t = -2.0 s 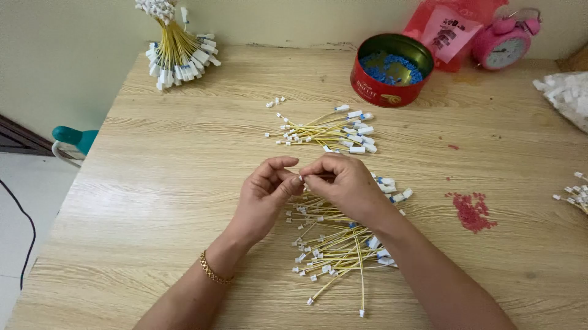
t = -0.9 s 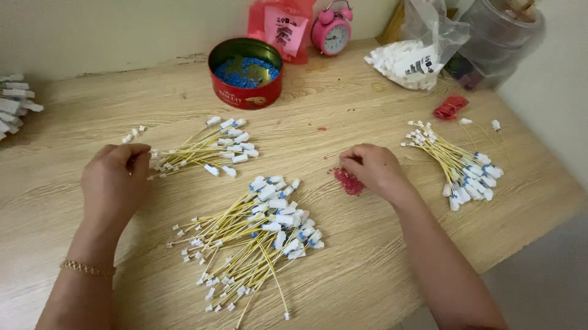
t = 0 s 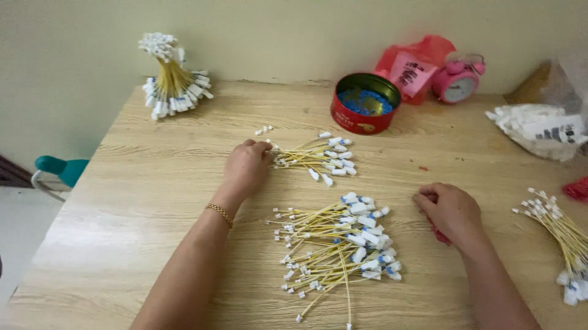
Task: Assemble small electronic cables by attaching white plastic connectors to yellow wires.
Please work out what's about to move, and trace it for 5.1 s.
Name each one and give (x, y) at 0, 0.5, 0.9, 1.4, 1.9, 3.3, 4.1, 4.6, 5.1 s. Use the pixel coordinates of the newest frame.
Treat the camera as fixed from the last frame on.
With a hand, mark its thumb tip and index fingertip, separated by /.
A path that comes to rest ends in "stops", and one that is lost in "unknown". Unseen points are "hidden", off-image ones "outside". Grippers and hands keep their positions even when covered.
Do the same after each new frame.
yellow cable with white connectors: hidden hidden (296, 153) (297, 152) (304, 157) (316, 161) (319, 162) (316, 182) (327, 206)
left hand: (272, 153)/(267, 148) (276, 153)/(273, 149) (265, 143)/(266, 142) (263, 149)/(267, 146) (280, 151)/(278, 146) (305, 170)/(303, 160) (307, 174)/(307, 160) (307, 185)/(309, 167) (285, 220)/(290, 212)
right hand: (416, 197)/(423, 194) (418, 194)/(424, 192) (410, 186)/(415, 188) (327, 166)/(324, 162) (313, 169)/(312, 166) (314, 173)/(312, 169) (314, 176)/(315, 172) (317, 184)/(313, 182) (422, 187)/(426, 186)

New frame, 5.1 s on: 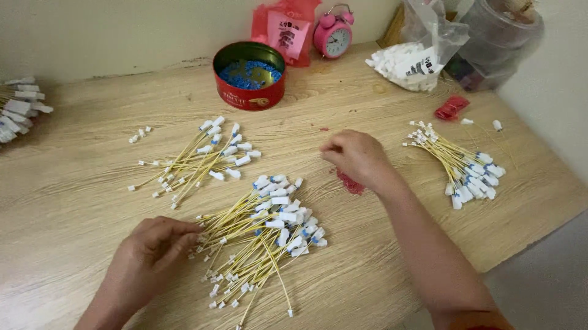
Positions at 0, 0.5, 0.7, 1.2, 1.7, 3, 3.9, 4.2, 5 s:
yellow cable with white connectors: hidden hidden hidden hidden hidden (187, 171) (197, 181) (197, 185) (199, 195)
left hand: (188, 241)/(193, 229) (144, 196)/(143, 186) (146, 179)/(144, 168) (193, 193)/(179, 184) (187, 185)/(177, 185) (158, 194)/(150, 196) (194, 187)/(193, 178) (191, 188)/(187, 176) (189, 198)/(183, 181)
right hand: (322, 156)/(326, 153) (331, 171)/(335, 170) (330, 167)/(334, 164) (288, 144)/(281, 144) (225, 149)/(217, 144) (218, 157)/(213, 152) (201, 186)/(196, 179) (202, 189)/(198, 184) (208, 193)/(202, 192)

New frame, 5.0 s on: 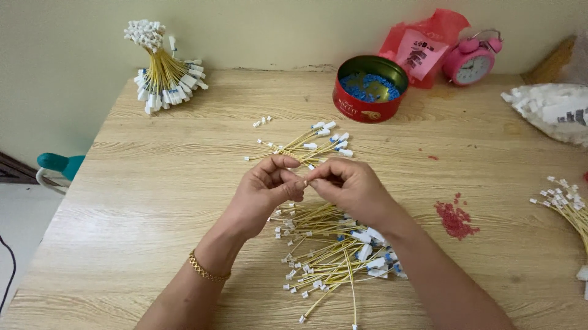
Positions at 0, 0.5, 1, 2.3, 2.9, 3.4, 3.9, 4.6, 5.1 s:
yellow cable with white connectors: (307, 182) (312, 206) hidden hidden hidden hidden hidden hidden hidden
yellow cable with white connectors: hidden hidden hidden (312, 158) (299, 159) (295, 163) (295, 168) (296, 176) hidden
left hand: (298, 183)/(297, 167) (272, 218)/(275, 209) (281, 168)/(274, 166) (274, 160)/(274, 156) (288, 162)/(288, 155) (290, 164)/(288, 151) (289, 167)/(288, 152) (290, 178)/(294, 159) (255, 143)/(255, 135)
right hand: (315, 183)/(309, 181) (349, 201)/(345, 191) (475, 196)/(476, 191) (375, 145)/(369, 143) (308, 160)/(304, 154) (300, 168)/(298, 162) (296, 171)/(296, 167) (299, 178)/(294, 174) (392, 197)/(386, 189)

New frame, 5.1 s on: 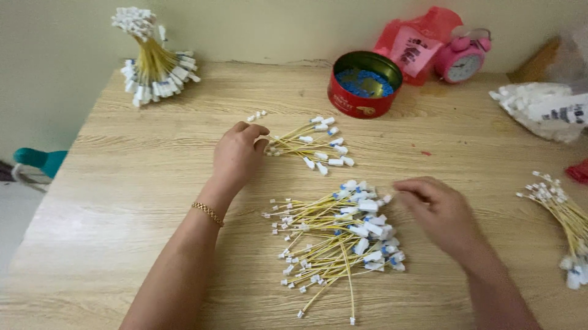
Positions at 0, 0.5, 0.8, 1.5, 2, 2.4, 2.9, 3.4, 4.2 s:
yellow cable with white connectors: hidden hidden hidden (306, 158) (315, 161) (293, 174) (296, 178) (296, 184) hidden
left hand: (263, 141)/(263, 133) (280, 161)/(275, 152) (278, 158)/(273, 153) (264, 161)/(265, 155) (278, 166)/(282, 162) (281, 174)/(281, 160) (288, 180)/(288, 163) (287, 182)/(286, 161) (263, 140)/(264, 136)
right hand: (400, 198)/(393, 189) (477, 210)/(477, 205) (460, 204)/(463, 204) (468, 191)/(465, 189) (361, 171)/(354, 166) (297, 175)/(296, 167) (296, 182)/(299, 177) (304, 187)/(297, 183) (377, 200)/(371, 189)

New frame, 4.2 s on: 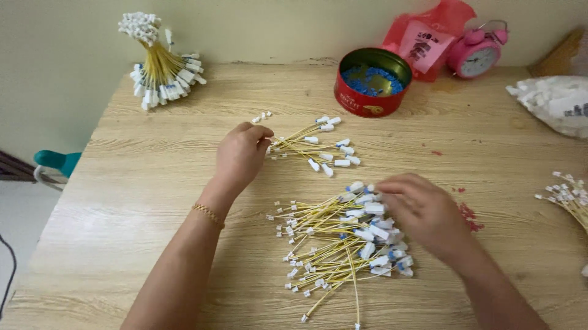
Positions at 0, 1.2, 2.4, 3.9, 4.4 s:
yellow cable with white connectors: hidden hidden (295, 174) (306, 189) hidden
left hand: (268, 141)/(270, 136) (259, 140)/(253, 139) (285, 176)/(286, 167) (301, 192)/(303, 176) (273, 169)/(273, 164)
right hand: (384, 201)/(379, 190) (462, 193)/(467, 194) (299, 180)/(298, 172) (310, 194)/(311, 191) (423, 199)/(419, 190)

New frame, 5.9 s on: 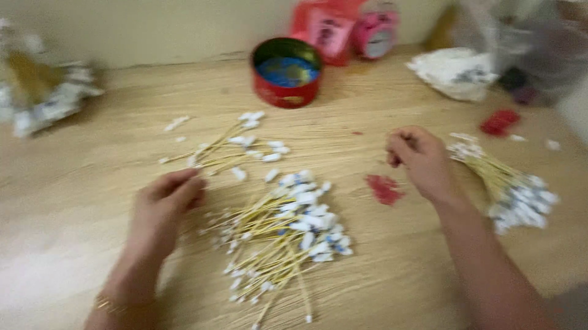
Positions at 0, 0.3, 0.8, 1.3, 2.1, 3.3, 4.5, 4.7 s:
yellow cable with white connectors: (237, 163) (239, 165) (217, 183) (223, 191) (224, 196) (230, 206) hidden hidden
left hand: (197, 180)/(199, 176) (205, 182)/(212, 177) (206, 189)/(204, 174) (218, 195)/(216, 177) (220, 198)/(219, 179) (222, 211)/(218, 182) (202, 180)/(194, 177) (208, 180)/(199, 176)
right hand: (392, 140)/(390, 143) (312, 143)/(305, 141) (225, 187)/(224, 179) (226, 195)/(226, 190) (228, 201)/(227, 195) (239, 208)/(233, 206) (378, 168)/(381, 166) (377, 162)/(381, 165)

